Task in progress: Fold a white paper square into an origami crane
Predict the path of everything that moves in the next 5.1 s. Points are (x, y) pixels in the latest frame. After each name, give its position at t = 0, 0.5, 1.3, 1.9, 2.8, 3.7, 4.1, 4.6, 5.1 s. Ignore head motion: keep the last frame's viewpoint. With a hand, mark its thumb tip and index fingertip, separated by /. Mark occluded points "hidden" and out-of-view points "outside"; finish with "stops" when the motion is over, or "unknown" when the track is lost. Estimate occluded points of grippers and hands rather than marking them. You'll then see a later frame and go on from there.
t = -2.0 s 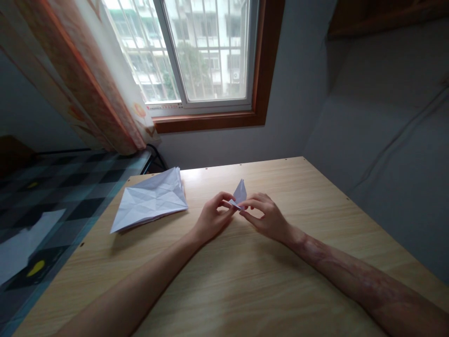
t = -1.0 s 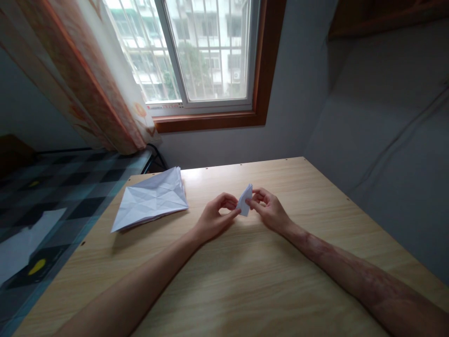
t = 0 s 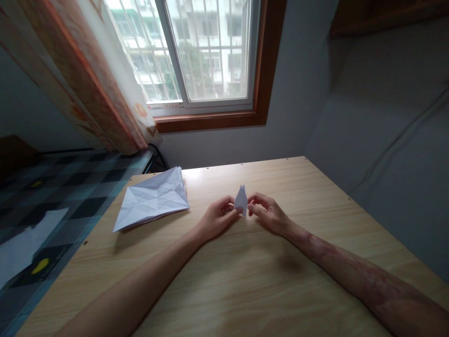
white origami crane: (241, 201) (240, 201) (242, 199) (241, 203) (242, 213) (241, 212) (242, 212) (245, 208) (244, 215)
left hand: (245, 211)/(241, 211) (242, 210)/(240, 209) (242, 207)/(238, 208) (244, 212)/(244, 212) (245, 215)/(244, 214) (244, 214)/(240, 212) (244, 212)/(244, 209) (245, 213)/(240, 215) (246, 211)/(241, 221)
right hand: (245, 206)/(246, 209) (245, 207)/(245, 209) (245, 206)/(250, 207) (246, 207)/(249, 200) (248, 204)/(248, 204) (248, 204)/(251, 203) (248, 206)/(247, 201) (247, 209)/(248, 210) (246, 210)/(249, 209)

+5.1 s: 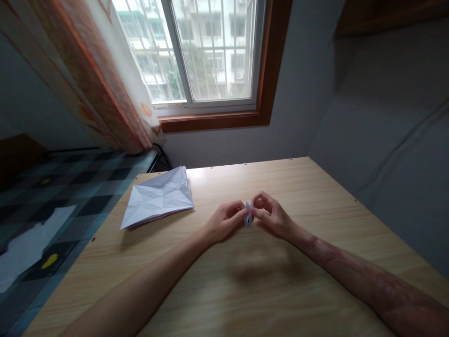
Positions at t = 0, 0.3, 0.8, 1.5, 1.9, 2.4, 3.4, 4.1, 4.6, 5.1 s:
white origami crane: (248, 214) (246, 214) (247, 210) (249, 206) (247, 204) (246, 198) (246, 197) (291, 174) (295, 175) (295, 175)
left hand: (250, 211)/(245, 221) (246, 213)/(247, 221) (250, 213)/(251, 216) (244, 204)/(245, 212) (244, 200)/(240, 209) (234, 193)/(235, 205) (231, 193)/(228, 206) (235, 200)/(233, 204) (240, 209)/(238, 204) (246, 219)/(248, 202)
right hand: (250, 210)/(253, 209) (250, 214)/(254, 217) (250, 210)/(256, 218) (252, 204)/(257, 212) (256, 199)/(260, 207) (261, 194)/(262, 203) (261, 192)/(264, 205) (304, 174)/(304, 181) (310, 181)/(323, 175) (266, 214)/(265, 194)

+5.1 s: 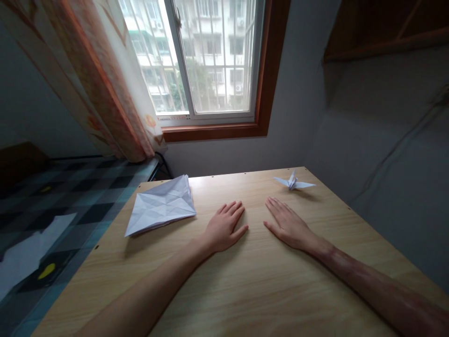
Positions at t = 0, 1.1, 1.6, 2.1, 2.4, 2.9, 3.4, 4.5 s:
creased white paper square: (163, 204) (170, 205) (169, 208) (199, 200) (218, 195) (231, 203) (240, 205) (258, 224)
stack of creased white paper squares: (163, 207) (163, 207) (163, 207) (179, 205) (185, 204) (185, 204) (191, 208) (174, 211)
left hand: (247, 227)/(248, 210) (177, 218)/(177, 215) (177, 217)/(175, 216) unknown
right hand: (266, 222)/(264, 202) (249, 217)/(244, 201) (249, 217)/(244, 201) (249, 216)/(244, 200) (258, 206)/(251, 189) (254, 210)/(246, 206) (263, 204)/(258, 201) (277, 214)/(270, 211)

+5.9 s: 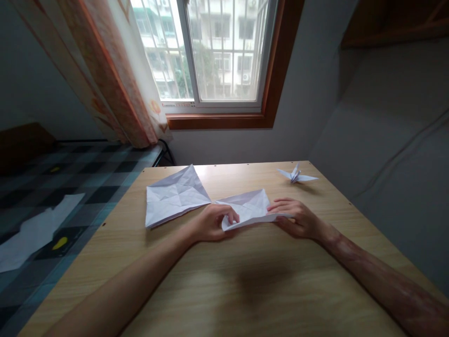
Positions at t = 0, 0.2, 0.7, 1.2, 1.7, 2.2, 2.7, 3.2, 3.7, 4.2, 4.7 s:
creased white paper square: (251, 209) (252, 208) (252, 205) (246, 205) (246, 207) (243, 203) (244, 200) (244, 208) stops
left hand: (237, 231)/(231, 227) (237, 217)/(228, 221) (234, 213)/(223, 221) (226, 204)/(220, 207) (237, 226)/(248, 209) (237, 220)/(241, 207) (230, 207)/(232, 207) (227, 202)/(225, 194) (239, 227)/(249, 215) (236, 216)/(240, 215) (235, 216)/(242, 218)
right hand: (277, 220)/(270, 222) (274, 206)/(280, 218) (273, 202)/(276, 209) (265, 207)/(270, 183) (256, 224)/(248, 201) (252, 215)/(251, 190) (257, 208)/(258, 204) (259, 198)/(261, 198) (257, 202)/(261, 198) (260, 202)/(261, 201) (257, 206)/(255, 199)

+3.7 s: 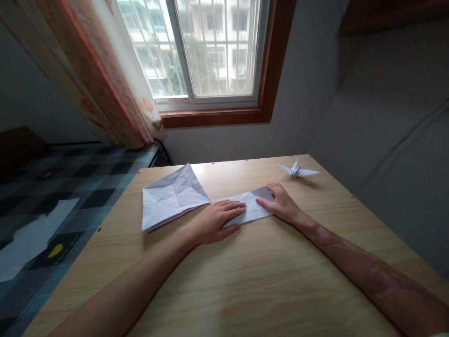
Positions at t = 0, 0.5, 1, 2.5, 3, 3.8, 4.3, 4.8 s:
creased white paper square: (248, 206) (247, 207) (248, 207) (251, 207) (251, 205) (240, 189) (249, 187) (261, 171)
left hand: (240, 226)/(250, 213) (236, 215)/(240, 214) (235, 215)/(242, 217) (242, 230)/(253, 208) (237, 217)/(239, 213) (235, 206)/(239, 197) (239, 223)/(250, 202) (232, 204)/(235, 195)
right hand: (258, 199)/(261, 195) (261, 200)/(261, 198) (257, 203)/(255, 197) (259, 198)/(261, 187) (258, 199)/(261, 185) (259, 194)/(260, 190) (258, 200)/(258, 183) (269, 185)/(282, 166)

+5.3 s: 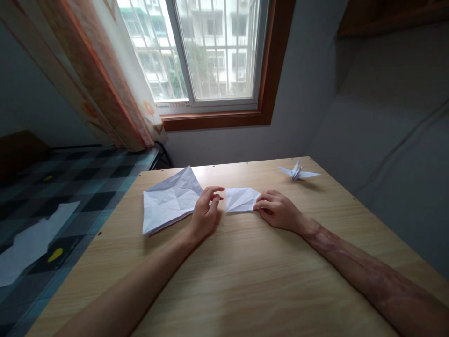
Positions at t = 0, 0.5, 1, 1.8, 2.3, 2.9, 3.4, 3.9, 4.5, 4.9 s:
creased white paper square: (243, 199) (242, 199) (240, 210) (240, 210) (245, 211) (244, 210) (243, 210) (242, 210) (240, 209) (235, 203)
left hand: (219, 197)/(224, 191) (235, 211)/(236, 205) (237, 215)/(232, 198) (232, 208)/(237, 205) (243, 231)/(250, 206) (242, 231)/(248, 211) (236, 224)/(245, 223) (234, 221)/(237, 218) (230, 211)/(236, 206) (233, 202)/(222, 189)
right hand: (260, 209)/(256, 212) (259, 204)/(250, 204) (255, 212)/(246, 215) (255, 215)/(241, 206) (256, 214)/(243, 207) (250, 220)/(241, 200) (251, 220)/(240, 204) (250, 223)/(242, 209) (245, 209)/(243, 209) (244, 198)/(241, 198)

